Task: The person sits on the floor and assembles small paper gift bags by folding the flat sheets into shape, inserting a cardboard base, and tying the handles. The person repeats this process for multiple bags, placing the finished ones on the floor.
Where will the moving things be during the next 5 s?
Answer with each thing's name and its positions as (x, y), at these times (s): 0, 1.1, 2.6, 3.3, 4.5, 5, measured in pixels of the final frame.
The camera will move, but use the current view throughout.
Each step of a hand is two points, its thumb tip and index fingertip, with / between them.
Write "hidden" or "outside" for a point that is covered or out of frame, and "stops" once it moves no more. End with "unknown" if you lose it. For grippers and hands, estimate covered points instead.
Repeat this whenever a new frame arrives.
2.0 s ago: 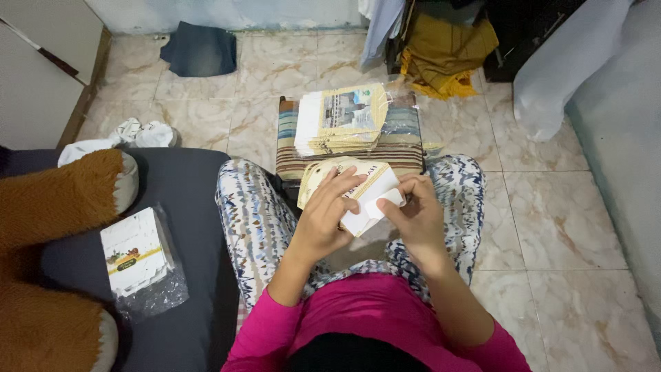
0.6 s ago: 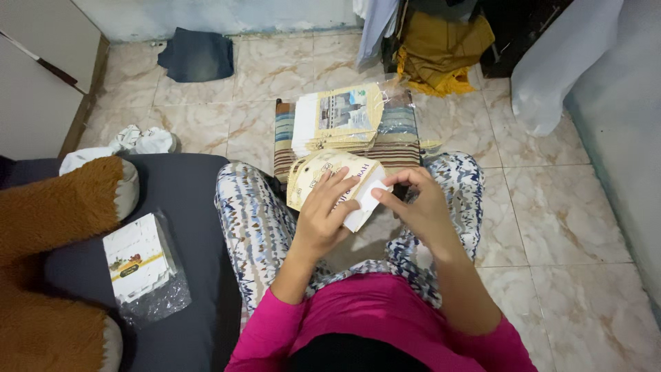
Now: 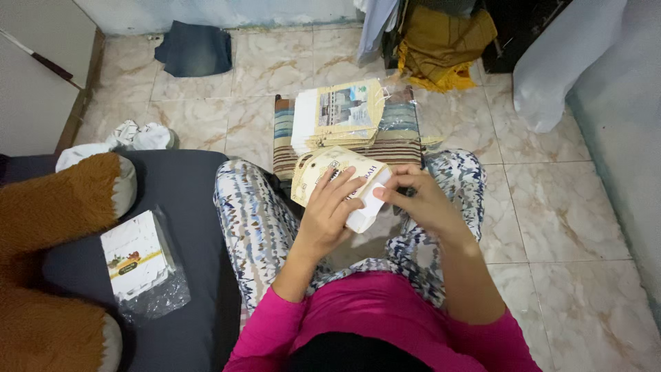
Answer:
cream printed paper gift bag: (342, 184) (346, 186) (358, 189) (351, 188) (372, 186) (369, 206)
left hand: (356, 214)/(358, 203) (357, 208)/(342, 197) (360, 215)/(356, 196) (364, 211)/(352, 186) (375, 225)/(367, 182) (387, 241)/(374, 172)
right hand: (378, 196)/(382, 196) (372, 195)/(386, 192) (375, 188)/(391, 161) (374, 196)/(396, 161) (393, 181)/(396, 181) (390, 206)/(396, 200)

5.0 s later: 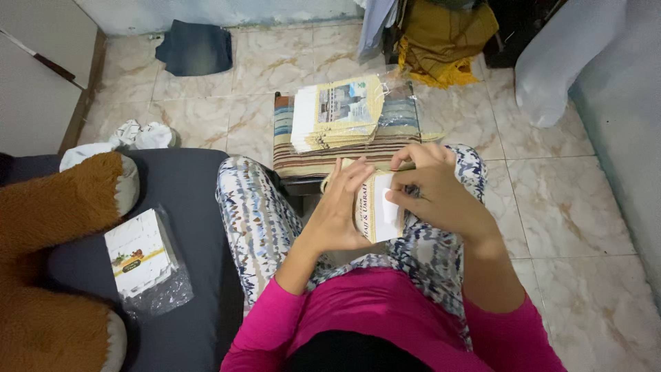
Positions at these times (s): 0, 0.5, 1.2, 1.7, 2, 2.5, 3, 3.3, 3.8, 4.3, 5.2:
cream printed paper gift bag: (368, 200) (364, 198) (364, 193) (360, 192) (357, 191) (355, 201) (367, 180) (361, 193) (362, 195) (362, 197) (363, 204)
left hand: (386, 235)/(372, 166) (376, 233)/(372, 172) (380, 225)/(344, 159) (379, 223)/(348, 162) (378, 223)/(329, 155) (353, 243)/(356, 159) (377, 202)/(352, 160) (357, 215)/(349, 169) (361, 211)/(350, 191) (357, 209)/(347, 194) (361, 212)/(354, 196)
right hand: (389, 200)/(394, 195) (383, 202)/(390, 197) (384, 177)/(375, 146) (369, 181)/(368, 149) (382, 181)/(387, 146) (380, 190)/(382, 181) (389, 177)/(397, 176) (380, 197)/(390, 154) (369, 213)/(380, 176) (372, 217)/(373, 198) (376, 210)/(380, 192)

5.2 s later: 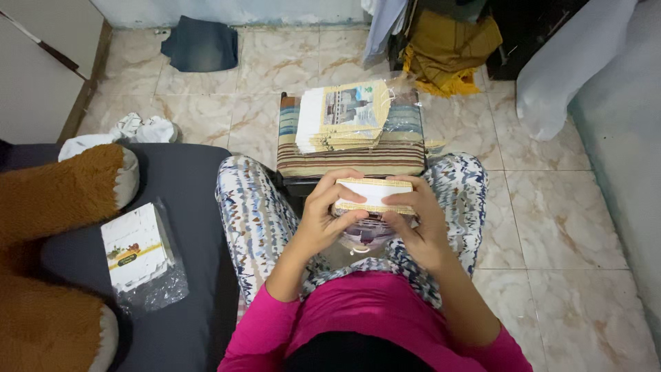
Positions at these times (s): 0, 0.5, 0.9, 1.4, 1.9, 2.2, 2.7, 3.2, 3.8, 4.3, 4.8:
cream printed paper gift bag: (371, 208) (368, 191) (363, 144) (395, 170) (381, 188) (366, 174) (366, 173) (360, 175) (374, 197) (377, 189) (360, 144)
left hand: (368, 216)/(361, 199) (357, 207)/(341, 158) (315, 178)/(333, 162) (366, 209)/(324, 152) (379, 213)/(340, 166) (368, 205)/(328, 159) (368, 200)/(327, 158) (365, 204)/(326, 160) (371, 235)/(345, 173) (342, 173)/(357, 162) (336, 143)/(337, 133)
right hand: (383, 214)/(388, 197) (376, 223)/(412, 160) (388, 205)/(458, 160) (389, 203)/(418, 170) (381, 216)/(407, 170) (389, 208)/(427, 189) (384, 205)/(390, 207) (401, 207)/(411, 198) (390, 228)/(406, 171) (392, 198)/(403, 166) (376, 159)/(385, 134)

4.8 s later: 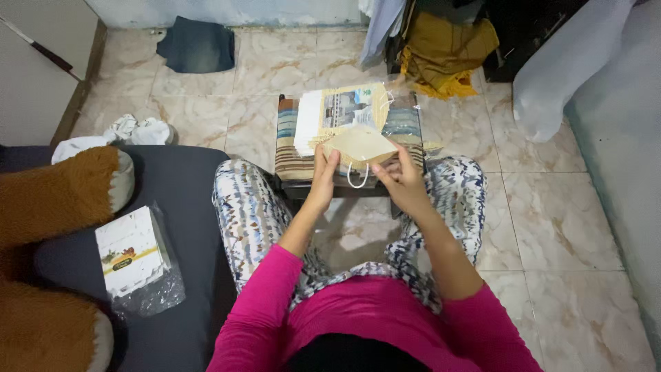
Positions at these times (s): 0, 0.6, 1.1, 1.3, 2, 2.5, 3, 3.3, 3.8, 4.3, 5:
left hand: (334, 151)/(335, 140) (340, 154)/(329, 144) (340, 148)/(332, 147) (341, 147)/(334, 146) (328, 144)/(334, 141) (325, 144)/(332, 141) (360, 169)/(347, 147) (358, 170)/(347, 147) (364, 176)/(347, 150) (363, 188)/(338, 140) (337, 155)/(328, 130)
right hand: (374, 167)/(384, 142) (359, 154)/(383, 135) (363, 149)/(377, 143) (367, 148)/(378, 144) (353, 164)/(352, 150) (375, 157)/(378, 145) (365, 151)/(366, 141) (365, 151)/(370, 144) (377, 153)/(381, 151) (387, 141)/(384, 134) (364, 154)/(376, 134)

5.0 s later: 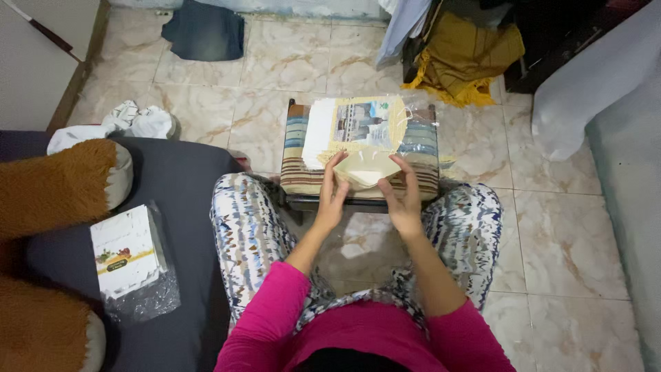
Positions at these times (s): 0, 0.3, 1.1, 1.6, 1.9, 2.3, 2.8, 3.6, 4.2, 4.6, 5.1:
cream printed paper gift bag: (367, 170) (366, 172) (368, 175) (367, 175) (365, 174) (370, 181) (380, 183) (375, 179) (375, 188) (375, 179) (374, 177)
left hand: (349, 181)/(340, 151) (350, 174)/(348, 159) (338, 168)/(345, 156) (350, 171)/(344, 153) (347, 172)/(341, 158) (367, 196)/(355, 167) (369, 197)/(361, 175) (379, 213)/(350, 176) (353, 187)/(344, 164) (349, 170)/(353, 165) (358, 175)/(357, 168)
right hand: (379, 181)/(392, 158) (379, 177)/(389, 164) (356, 196)/(358, 183) (371, 190)/(366, 181) (388, 186)/(392, 177) (387, 182)/(393, 174) (367, 194)/(382, 184) (392, 181)/(391, 186) (384, 171)/(387, 168) (378, 198)/(400, 157) (383, 183)/(398, 163)

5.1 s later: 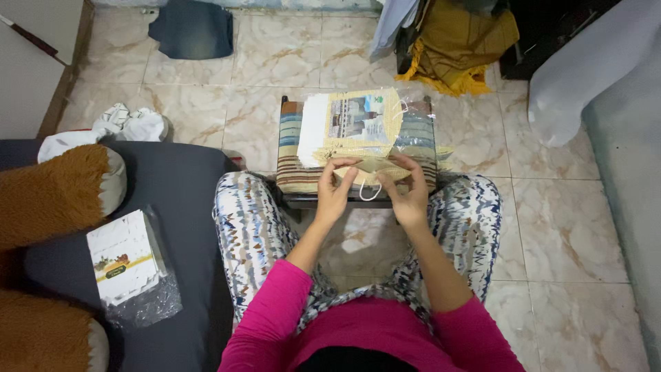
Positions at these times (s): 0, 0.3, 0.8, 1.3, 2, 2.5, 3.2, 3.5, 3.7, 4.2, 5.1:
cream printed paper gift bag: (371, 172) (371, 175) (373, 173) (371, 167) (366, 171) (361, 159) (361, 169) (371, 182) (372, 182) (375, 182) (365, 163)
left hand: (355, 170)/(354, 162) (360, 174)/(358, 165) (348, 169)/(357, 159) (344, 166)/(350, 154) (348, 167)/(354, 156) (349, 148)/(350, 139) (355, 156)/(354, 151) (362, 166)/(360, 161) (365, 167)/(362, 162) (371, 167)/(365, 161) (352, 158)/(352, 153)
right hand: (380, 177)/(395, 157) (374, 177)/(401, 156) (395, 167)/(400, 155) (395, 189)/(389, 172) (379, 167)/(388, 155) (369, 146)/(374, 140) (371, 161)/(381, 143) (375, 163)/(371, 168) (375, 165)/(371, 170) (377, 164)/(375, 164) (374, 183)/(385, 143)

